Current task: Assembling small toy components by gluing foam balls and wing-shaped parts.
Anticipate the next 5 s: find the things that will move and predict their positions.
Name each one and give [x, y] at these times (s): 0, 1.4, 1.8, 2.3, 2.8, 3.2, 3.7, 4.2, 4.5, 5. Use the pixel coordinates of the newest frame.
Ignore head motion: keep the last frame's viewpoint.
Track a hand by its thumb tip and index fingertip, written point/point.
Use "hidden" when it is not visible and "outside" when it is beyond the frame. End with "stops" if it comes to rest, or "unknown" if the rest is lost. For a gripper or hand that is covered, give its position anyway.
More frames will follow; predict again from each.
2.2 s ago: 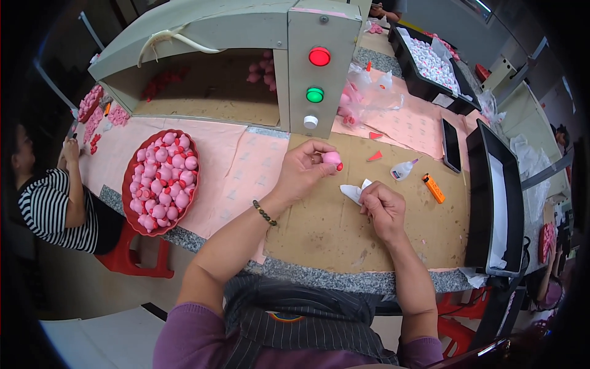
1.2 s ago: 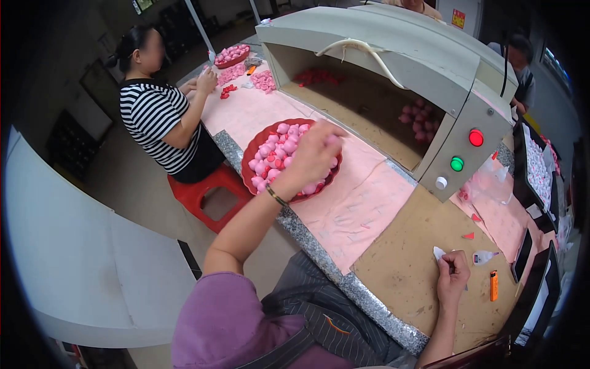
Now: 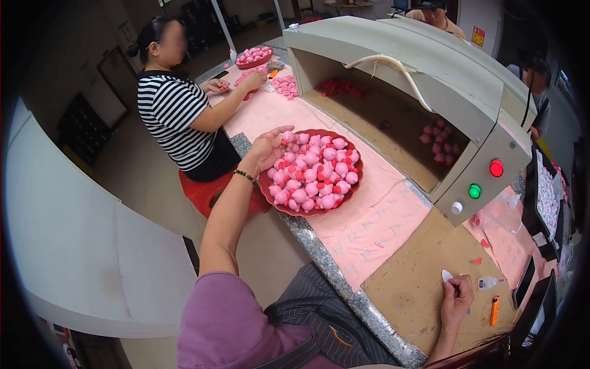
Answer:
pink toy figure with red parts: [289, 137] [417, 166] [451, 268] [454, 273] [451, 272] [451, 267] [443, 269] [454, 270] [451, 275] [453, 275]
white tissue: [447, 277] [451, 275] [459, 280] [467, 277] [476, 274] stops
left hand: [285, 135]/[293, 127] [417, 176]/[420, 164] [446, 276]/[456, 262] [447, 281]/[457, 269] [446, 282]/[454, 269] [450, 280]/[456, 268] [442, 277]/[447, 264] [449, 275]/[460, 262] [445, 279]/[458, 269] [446, 280]/[457, 270]
right hand: [450, 284]/[451, 285] [449, 282]/[451, 284] [452, 285]/[457, 280] [454, 280]/[459, 272] [440, 299]/[451, 311] [434, 292]/[445, 304] [434, 293]/[443, 305] [449, 281]/[462, 271] [449, 284]/[461, 274] [451, 284]/[461, 277]

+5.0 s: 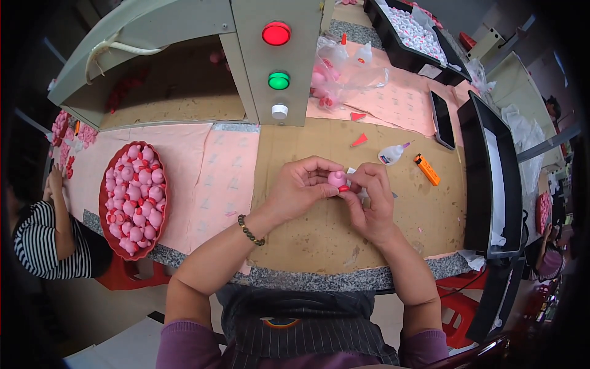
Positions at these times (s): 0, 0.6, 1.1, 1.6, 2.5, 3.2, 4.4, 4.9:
pink toy figure with red parts: [338, 180] [336, 181] [338, 185] [338, 182] [330, 181] [327, 180] [336, 201] [336, 201]
small glue bottle with purple nozzle: [392, 154] [392, 154] [392, 154] [392, 154] [394, 156] [388, 179] [392, 185] [390, 185]
left hand: [336, 189]/[341, 170] [338, 193]/[336, 166] [340, 200]/[342, 177] [338, 194]/[347, 172] [337, 194]/[342, 174] [332, 192]/[336, 170] [339, 213]/[350, 195] [338, 214]/[350, 196]
right hand: [345, 190]/[348, 179] [349, 184]/[346, 177] [350, 183]/[344, 178] [345, 192]/[347, 190] [381, 162]/[389, 147] [378, 190]/[385, 174] [385, 183]/[389, 180] [382, 185]/[386, 182]

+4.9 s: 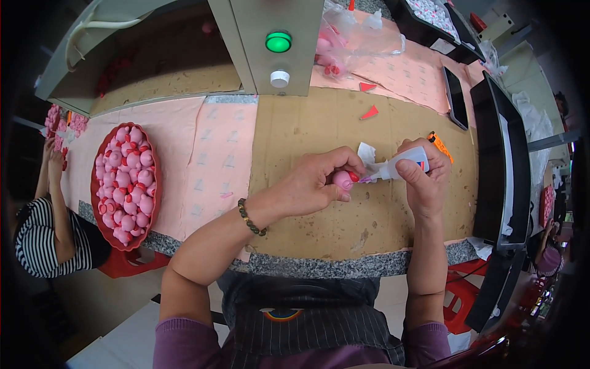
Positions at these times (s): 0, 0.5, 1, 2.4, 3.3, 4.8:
small glue bottle with purple nozzle: [405, 164] [404, 165] [403, 164] [407, 166] [401, 167] [408, 133]
left hand: [346, 194]/[361, 174] [346, 195]/[361, 175] [346, 194]/[361, 176] [345, 197]/[359, 176] [345, 195]/[360, 177] [348, 180]/[347, 123]
right hand: [398, 165]/[401, 161] [396, 165]/[401, 160] [394, 165]/[398, 161] [402, 167]/[403, 160] [392, 170]/[395, 165] [363, 185]/[366, 161]

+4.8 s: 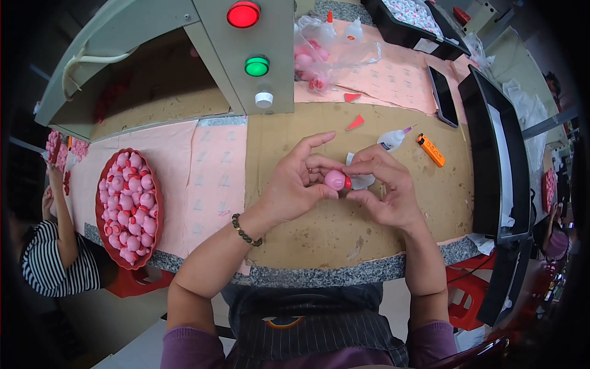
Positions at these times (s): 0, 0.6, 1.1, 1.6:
white tissue: [360, 175] [352, 175] [349, 180] [348, 180]
left hand: [338, 192]/[333, 136] [338, 194]/[334, 171] [339, 194]/[336, 157] [336, 192]/[336, 162]
right hand: [352, 195]/[353, 171] [352, 185]/[354, 172] [344, 190]/[354, 188] [345, 190]/[356, 187]

